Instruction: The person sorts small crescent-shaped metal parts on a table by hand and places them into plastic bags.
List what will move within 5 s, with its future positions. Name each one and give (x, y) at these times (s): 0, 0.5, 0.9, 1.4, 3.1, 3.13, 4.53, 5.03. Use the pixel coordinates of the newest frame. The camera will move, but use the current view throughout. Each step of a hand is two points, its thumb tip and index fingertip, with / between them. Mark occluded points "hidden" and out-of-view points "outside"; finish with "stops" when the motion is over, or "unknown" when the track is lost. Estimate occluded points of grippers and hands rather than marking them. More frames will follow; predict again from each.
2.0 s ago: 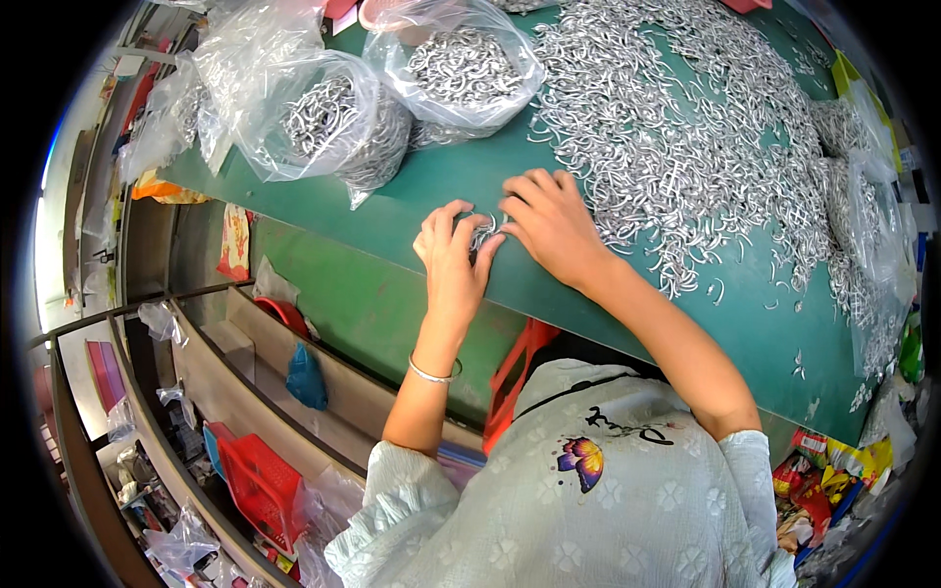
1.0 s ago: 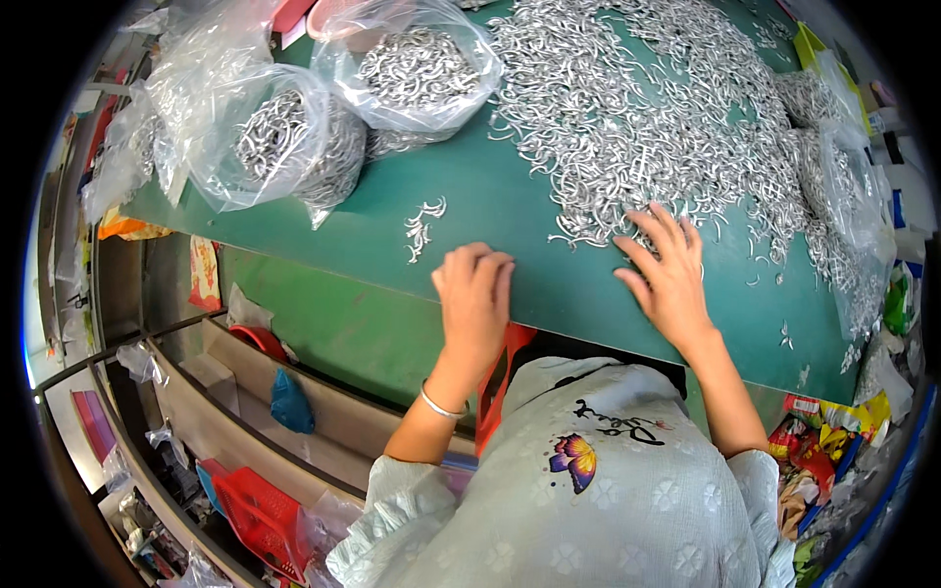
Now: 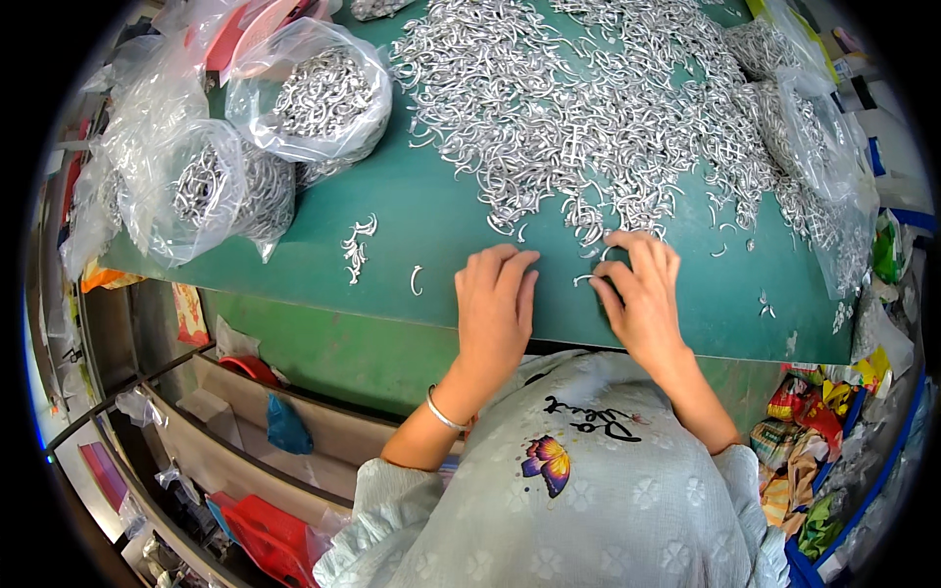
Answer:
curved silver metal part: (581, 278) (573, 306) (571, 310) hidden (592, 286) (592, 286) (608, 309) (596, 287)
left hand: (533, 279)/(532, 254) (564, 312)/(563, 301) (558, 316)/(558, 305) unknown
right hand: (601, 282)/(606, 272) (620, 277)/(625, 248) (669, 262)/(670, 254) (612, 274)/(619, 249) (656, 287)/(655, 273) (664, 283)/(665, 272) (658, 272)/(664, 255) (629, 311)/(631, 299)

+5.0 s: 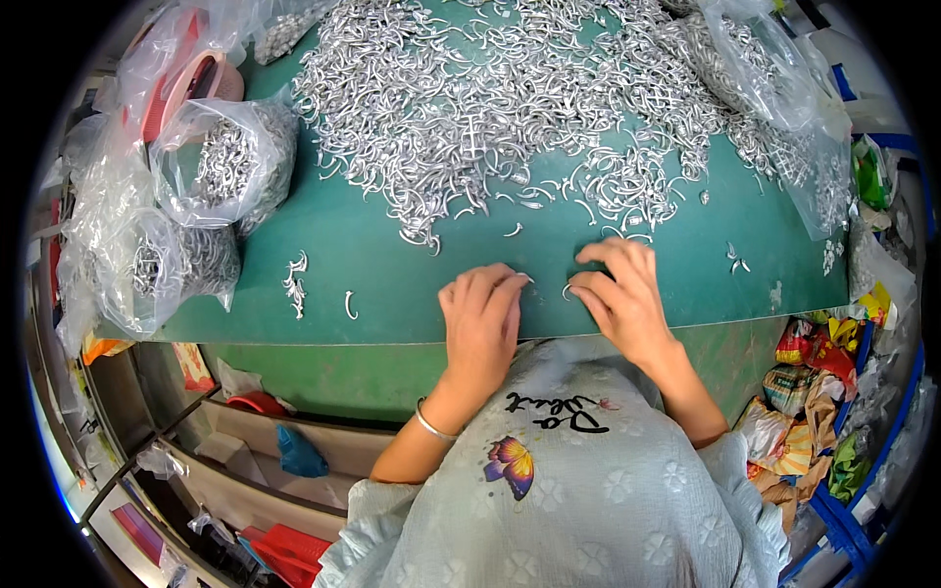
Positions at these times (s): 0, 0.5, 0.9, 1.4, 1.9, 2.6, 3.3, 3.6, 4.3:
curved silver metal part: (528, 278) (560, 302) (512, 321) (389, 283) (369, 270) (357, 268) (361, 278) stops
small bunch of silver metal parts: hidden (513, 268) (492, 285) (624, 295) (685, 288) (682, 273) hidden hidden hidden
left hand: (514, 295)/(524, 277) (553, 312)/(553, 298) (501, 328)/(499, 321) (383, 292)/(378, 288) (361, 277)/(355, 275) (349, 275)/(343, 272) (536, 291)/(546, 257) (593, 286)/(608, 257) (587, 296)/(601, 260)
right hand: (578, 294)/(577, 282) (564, 257)/(565, 240) (504, 300)/(499, 269) (626, 301)/(628, 290) (718, 268)/(728, 253) (666, 271)/(689, 261) (643, 251)/(655, 239) (634, 267)/(646, 250) (665, 273)/(673, 257)

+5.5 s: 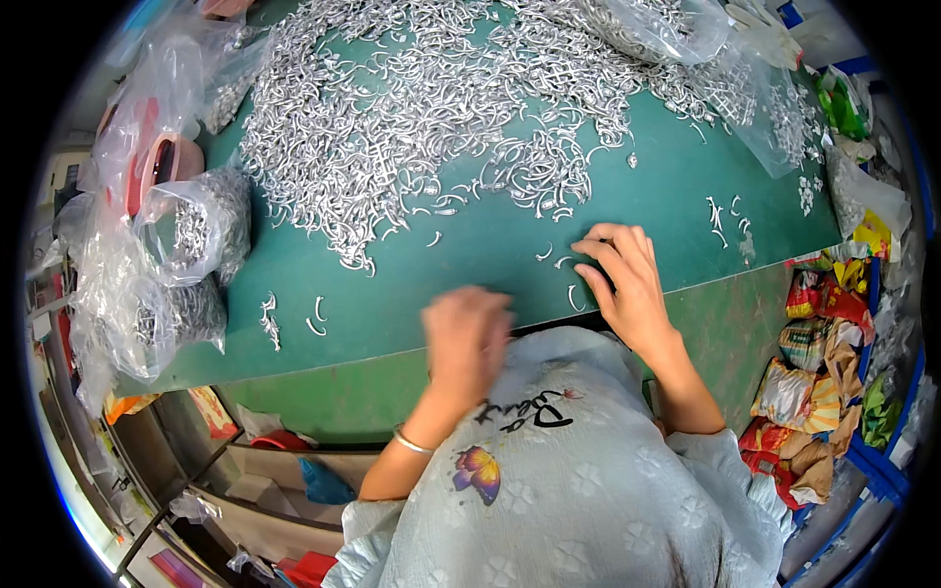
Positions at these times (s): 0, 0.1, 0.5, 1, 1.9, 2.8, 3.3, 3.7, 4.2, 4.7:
curved silver metal part: (570, 297) (570, 300) (438, 307) (305, 315) (305, 323) stops
curved silver metal part: hidden hidden (635, 244) (600, 254) (580, 251) (574, 264) (583, 253) (587, 255) (592, 252) (715, 235)
curved silver metal part: hidden hidden hidden hidden hidden (536, 267) (532, 265) (519, 272) (550, 268) (595, 248)
left hand: (506, 317)/(501, 302) (576, 330)/(582, 311) (413, 316)/(401, 313) (315, 314)/(296, 306) (558, 285)/(554, 238) (546, 295)/(535, 239) (529, 279)/(526, 257) (519, 283)/(511, 267) (564, 287)/(560, 255) (553, 281)/(563, 257)
right hand: (581, 269)/(579, 248) (594, 253)/(591, 233) (557, 277)/(546, 257) (618, 253)/(620, 235) (584, 258)/(585, 240) (575, 272)/(576, 257) (586, 257)/(584, 244) (594, 260)/(592, 249) (613, 258)/(612, 245) (729, 226)/(733, 216)

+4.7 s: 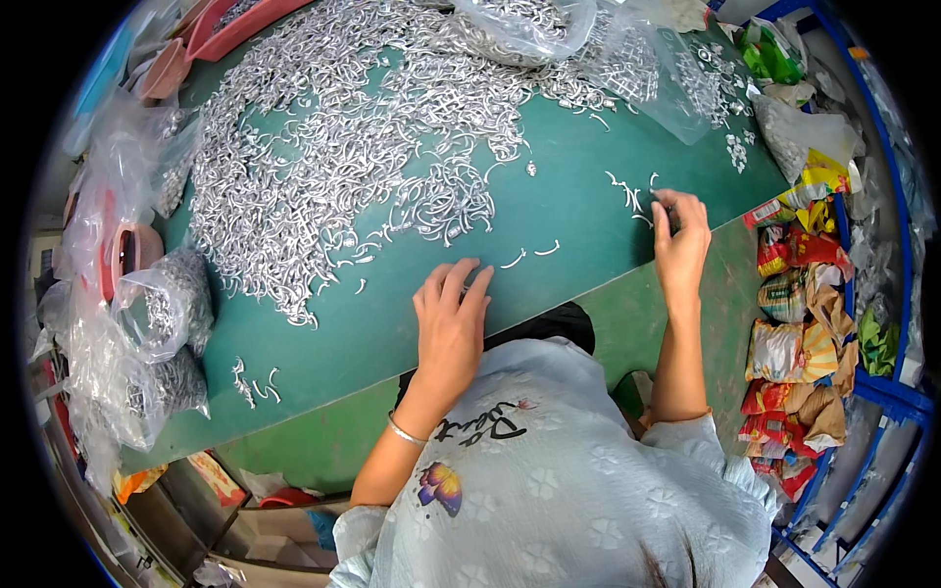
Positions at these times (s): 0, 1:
left hand: (485, 300)/(488, 276) (453, 313)/(457, 298)
right hand: (658, 207)/(660, 195) (624, 205)/(640, 179)

